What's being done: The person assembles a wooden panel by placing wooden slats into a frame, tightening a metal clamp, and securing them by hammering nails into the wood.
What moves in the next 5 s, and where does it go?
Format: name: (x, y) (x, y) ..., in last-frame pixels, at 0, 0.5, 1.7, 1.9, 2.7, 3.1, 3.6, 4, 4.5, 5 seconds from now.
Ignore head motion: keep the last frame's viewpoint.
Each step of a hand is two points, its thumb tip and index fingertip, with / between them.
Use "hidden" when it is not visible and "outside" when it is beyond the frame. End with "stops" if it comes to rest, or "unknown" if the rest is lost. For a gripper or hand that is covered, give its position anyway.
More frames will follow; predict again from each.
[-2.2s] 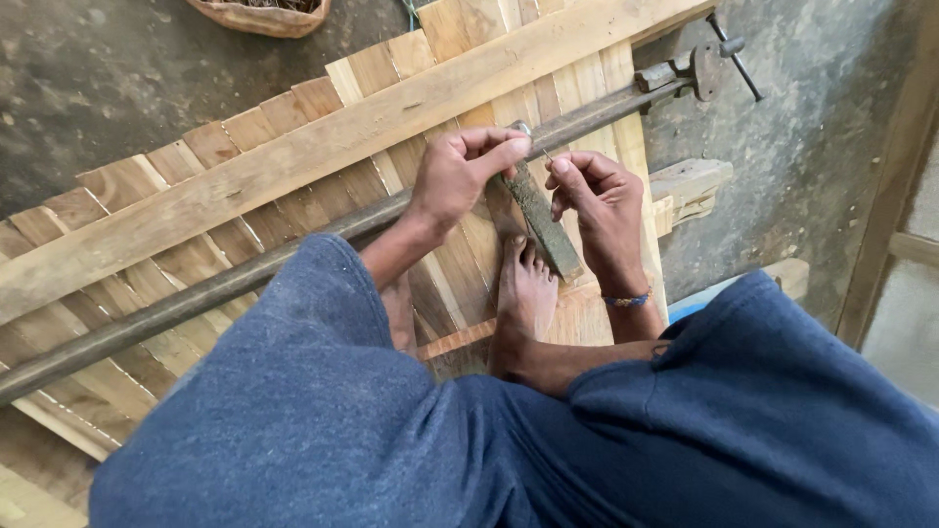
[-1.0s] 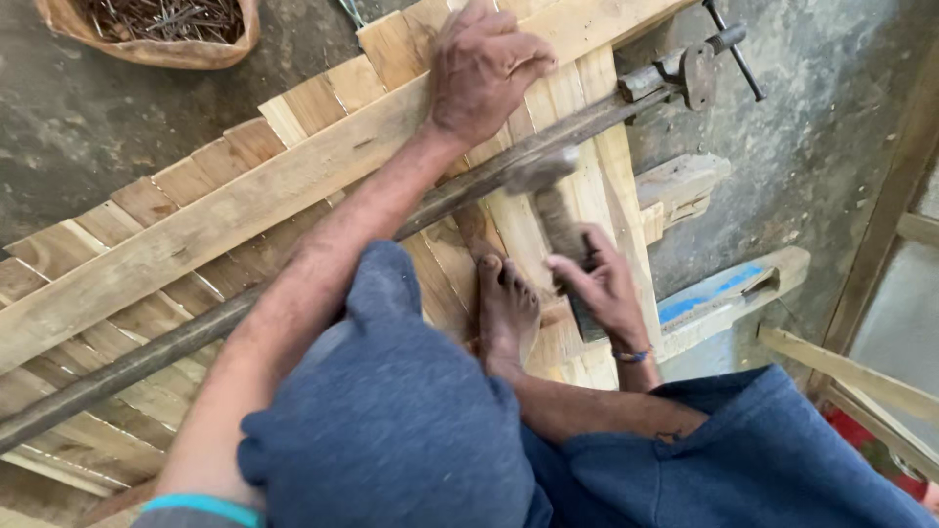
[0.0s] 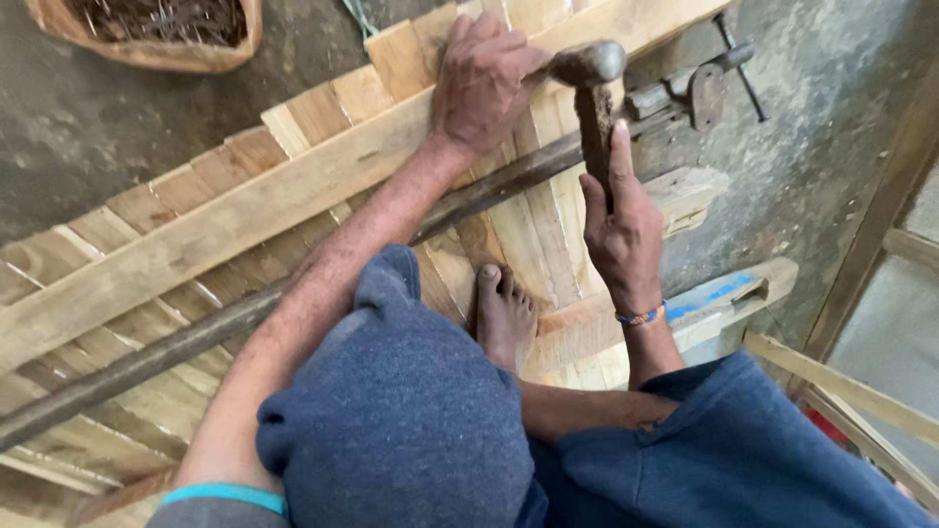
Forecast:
hammer with wooden handle: (597, 132) (641, 130) (660, 212) (661, 209) (477, 178) (490, 160) (500, 169) stops
left hand: (556, 72)/(545, 68) (538, 73)/(526, 70) (531, 37)/(529, 50) (533, 33)/(539, 35) (300, 99)/(282, 98) (310, 99)/(286, 97) (302, 98)/(276, 97) (294, 105)/(270, 108) (286, 112)/(263, 115) (281, 118)/(258, 118)
right hand: (596, 181)/(642, 128) (622, 184)/(677, 137) (641, 248)/(694, 206) (639, 244)/(692, 200) (484, 203)/(498, 144) (490, 180)/(519, 124) (634, 304)/(640, 259) (652, 505)/(663, 467) (634, 518)/(638, 502) outside

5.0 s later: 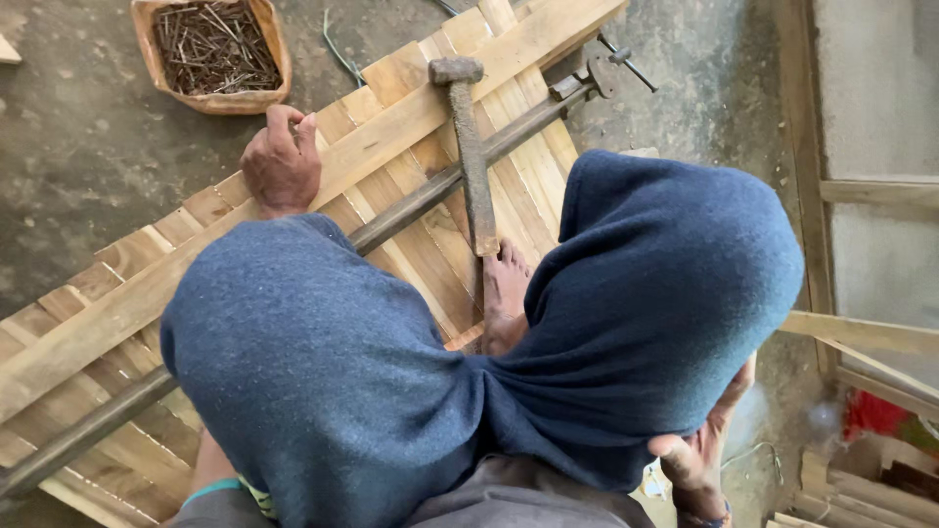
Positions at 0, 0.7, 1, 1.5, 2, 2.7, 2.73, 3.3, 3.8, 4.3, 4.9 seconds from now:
hammer with wooden handle: (469, 147) (469, 147) (469, 147) (484, 135) (496, 31) (490, 24) (484, 22) (491, 46) (506, 44) (517, 60) (582, 97)
right hand: (658, 447)/(745, 344) (560, 278)/(581, 236) (483, 184)/(501, 149) (470, 151)/(491, 124) (516, 41)/(487, 7) (499, 23)/(478, 4) (495, 22)/(471, 3) (506, 51)/(467, 32) (528, 40)/(489, 28) (544, 50)/(490, 49) (591, 126)/(593, 89)

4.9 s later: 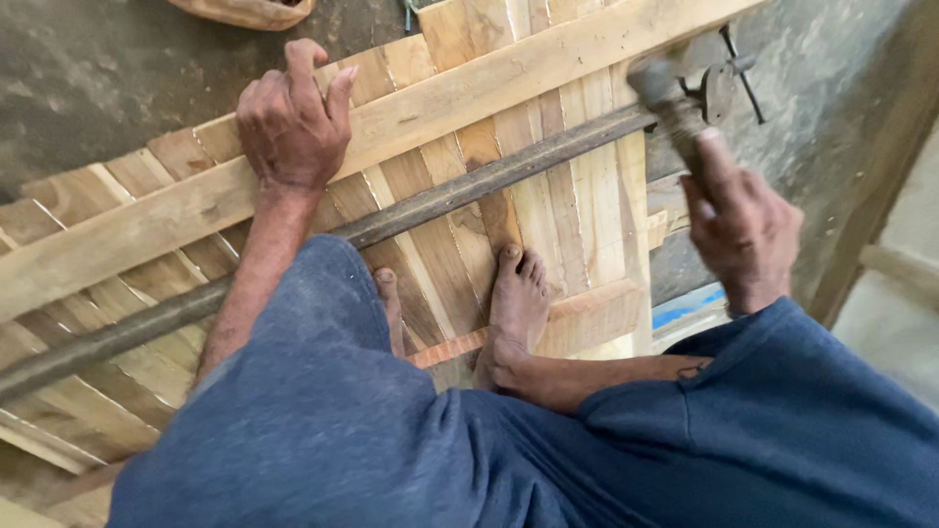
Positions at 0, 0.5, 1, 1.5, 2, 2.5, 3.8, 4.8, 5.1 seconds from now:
hammer with wooden handle: (687, 135) (614, 132) (607, 132) (618, 158) (646, 129) (650, 120) (676, 110) (638, 122) (688, 131)
right hand: (686, 177)/(712, 143) (627, 175)/(624, 128) (620, 180)/(625, 128) (643, 187)/(643, 154) (681, 131)/(670, 108) (681, 136)/(681, 106) (653, 156)/(700, 121) (627, 166)/(667, 126) (657, 178)/(714, 143)

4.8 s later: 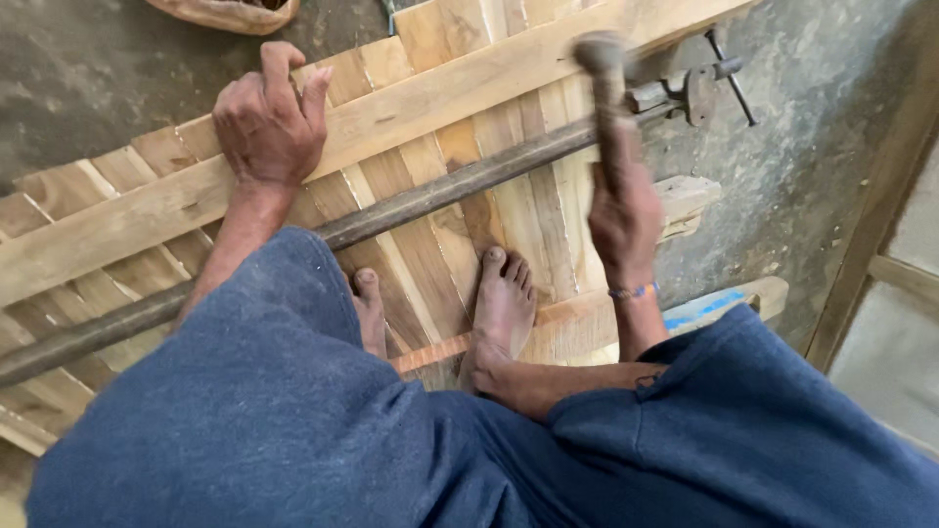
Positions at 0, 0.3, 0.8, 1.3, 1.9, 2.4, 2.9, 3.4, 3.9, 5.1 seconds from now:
hammer with wooden handle: (612, 125) (658, 133) (595, 119) (619, 101) (653, 154) (528, 173) (532, 167) (653, 157) (616, 108) (610, 117)
right hand: (605, 169)/(641, 129) (632, 181)/(683, 144) (596, 168)/(622, 122) (613, 163)/(634, 121) (639, 185)/(676, 155) (567, 206)/(558, 166) (567, 201)/(567, 161) (639, 204)/(679, 172) (619, 168)/(642, 121) (611, 163)/(642, 122)

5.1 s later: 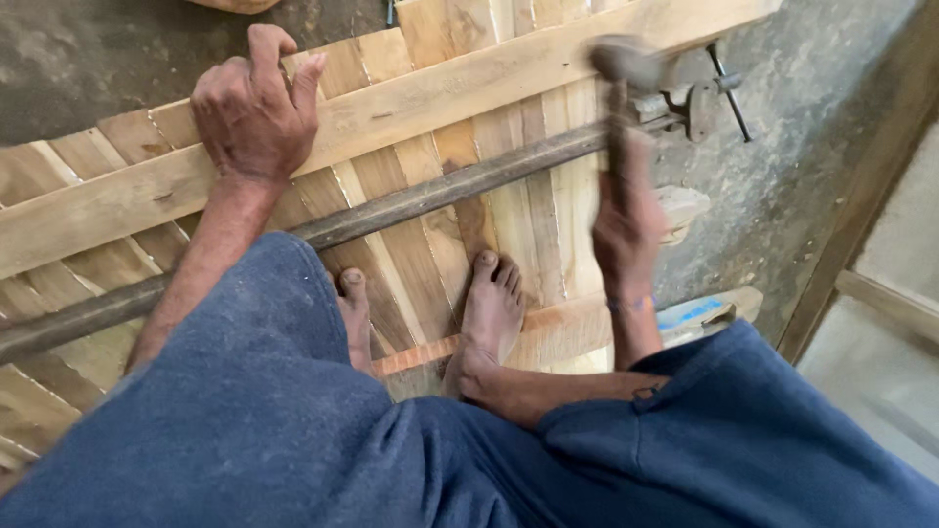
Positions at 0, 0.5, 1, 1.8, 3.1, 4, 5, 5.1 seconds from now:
hammer with wooden handle: (622, 132) (605, 122) (604, 141) (468, 299) (486, 310) (466, 291) (596, 132) (620, 132)
small metal nail: hidden hidden hidden hidden (481, 257) hidden (536, 78) (537, 81)
left hand: (315, 65)/(282, 60) (316, 56)/(285, 51) (322, 52)/(289, 45) (401, 215)/(425, 157) (472, 254)/(472, 253) (489, 167)/(488, 171) (535, 81)/(532, 74) (536, 84)/(528, 78)
right hand: (617, 176)/(653, 139) (610, 175)/(637, 127) (595, 186)/(632, 139) (486, 295)/(484, 276) (493, 262)/(490, 261) (469, 320)/(483, 276) (585, 179)/(617, 126) (594, 182)/(635, 136)

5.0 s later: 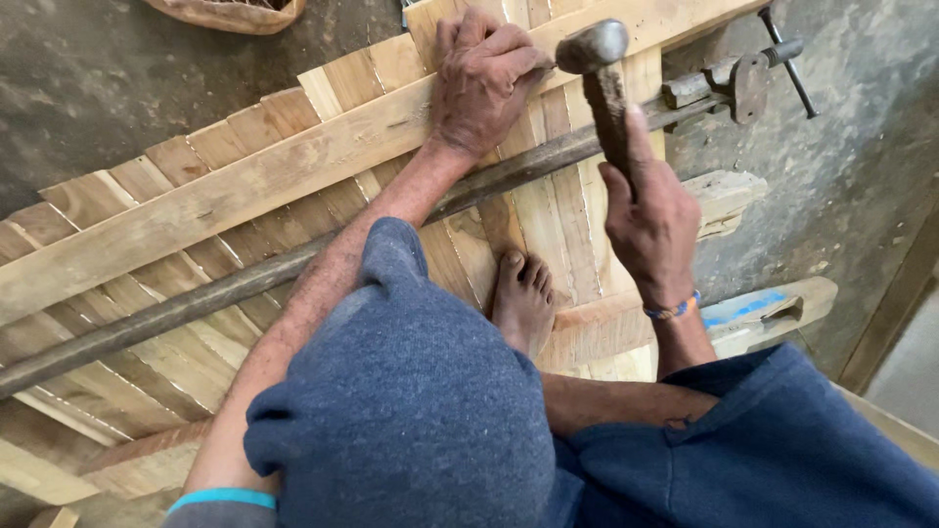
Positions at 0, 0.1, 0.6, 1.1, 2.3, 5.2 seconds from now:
hammer with wooden handle: (612, 120) (636, 119) (695, 137) (622, 117) (702, 137) (583, 247)
left hand: (547, 68)/(544, 61) (549, 70)/(540, 65) (443, 60)/(438, 25) (451, 109)/(420, 54) (453, 144)/(430, 73) unknown
right hand: (607, 168)/(637, 111) (616, 172)/(656, 122) (653, 177)/(723, 136) (619, 165)/(667, 115) (655, 189)/(723, 144) (571, 266)/(584, 237)

